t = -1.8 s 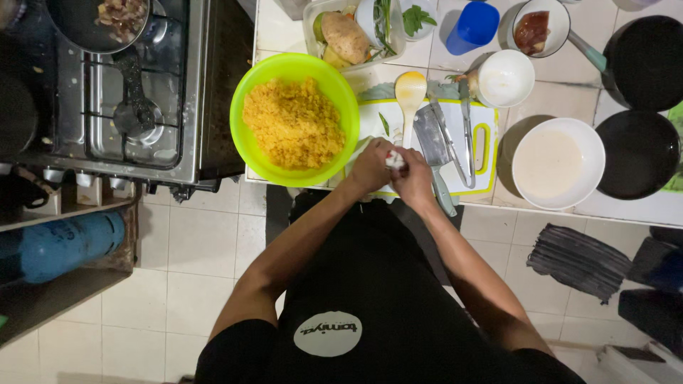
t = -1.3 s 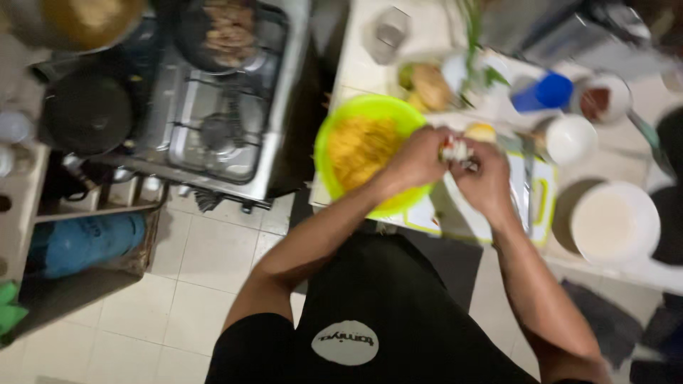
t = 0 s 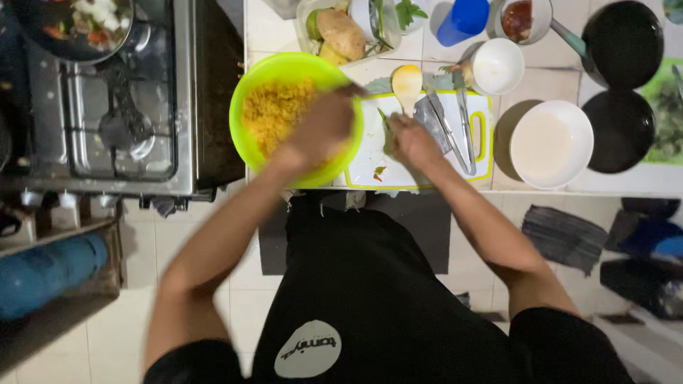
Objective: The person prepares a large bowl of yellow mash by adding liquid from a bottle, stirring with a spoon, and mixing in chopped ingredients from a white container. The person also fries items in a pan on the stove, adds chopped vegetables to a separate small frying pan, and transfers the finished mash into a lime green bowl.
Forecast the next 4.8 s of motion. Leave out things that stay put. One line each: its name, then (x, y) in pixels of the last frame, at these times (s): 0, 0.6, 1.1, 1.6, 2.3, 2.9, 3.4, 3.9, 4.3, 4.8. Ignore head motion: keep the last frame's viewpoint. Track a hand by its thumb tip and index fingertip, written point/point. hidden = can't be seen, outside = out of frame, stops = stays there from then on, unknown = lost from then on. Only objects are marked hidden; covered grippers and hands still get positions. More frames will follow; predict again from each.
small handful of chopped green and red peppers: (386, 130) (410, 164) (411, 152) (236, 48) (80, 35) (80, 35) hidden hidden hidden hidden
left hand: (338, 116)/(345, 97) (400, 173)/(406, 149) (411, 157)/(411, 145) (235, 66)/(222, 51) (296, 163)/(309, 140) (414, 163)/(415, 160) (382, 154)/(381, 148) (90, 296)/(77, 284) outside outside
right hand: (395, 143)/(389, 125) (416, 174)/(421, 142) (410, 159)/(404, 147) (223, 53)/(235, 58) (398, 68)/(407, 66) (451, 136)/(454, 123) (386, 122)/(369, 130) (30, 41)/(25, 37) outside outside

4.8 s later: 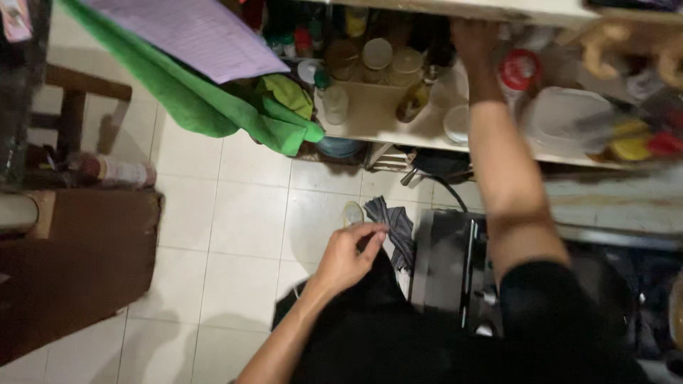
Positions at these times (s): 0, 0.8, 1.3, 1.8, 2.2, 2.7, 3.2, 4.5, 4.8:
dark sauce bottle with metal spout: hidden (450, 120) outside outside outside outside outside outside (526, 297)
left hand: (381, 235)/(383, 227) (415, 174)/(396, 114) outside outside outside outside outside outside (534, 299)/(533, 279)
right hand: (460, 47)/(460, 51) (437, 126)/(448, 104) outside outside outside outside outside outside (545, 311)/(579, 288)

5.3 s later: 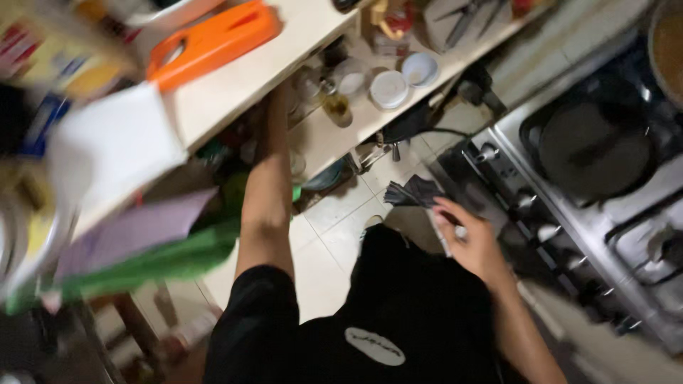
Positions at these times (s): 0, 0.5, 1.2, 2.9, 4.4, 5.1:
left hand: (278, 68)/(269, 63) (317, 91)/(306, 83) (534, 280)/(520, 263) outside outside outside
right hand: (438, 222)/(437, 201) (526, 283)/(530, 273) outside unknown

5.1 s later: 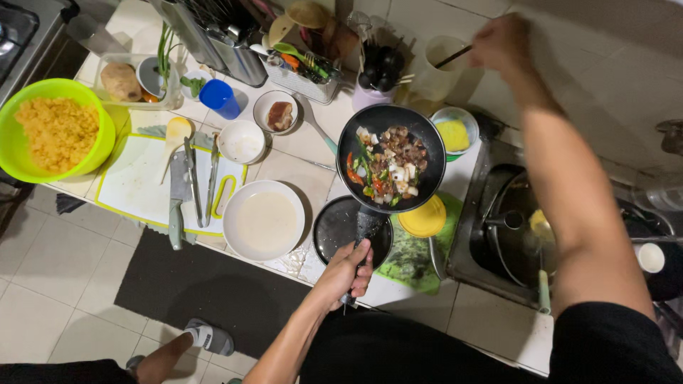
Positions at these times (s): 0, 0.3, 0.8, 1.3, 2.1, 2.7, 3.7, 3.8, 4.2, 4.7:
small black frying pan: (391, 159) (391, 157) (419, 156) (401, 164) (363, 184) (316, 183) (303, 199) (289, 207) (257, 234) (95, 294)
round yellow lid: (423, 215) (423, 215) (423, 215) (423, 215) (423, 215) (423, 215) (461, 165) (479, 84) (437, 49) hidden
long black ladle: (457, 55) (487, 59) (508, 141) (521, 170) (432, 211) (436, 93) hidden hidden hidden hidden
left hand: (367, 240)/(367, 259) (367, 237)/(368, 256) (386, 240)/(386, 259) (371, 245)/(371, 266) (328, 267)/(325, 286) (289, 266)/(289, 284) (291, 288)/(296, 306) (285, 300)/(292, 318) (267, 329)/(278, 345) outside
right hand: (477, 50)/(479, 48) (537, 60)/(532, 62) (584, 149)/(574, 142) (639, 197)/(622, 196) (491, 229)/(487, 230) (478, 105)/(471, 104) (475, 165)/(485, 159) (507, 92)/(518, 91) (426, 92)/(428, 71) (323, 111)/(328, 91)

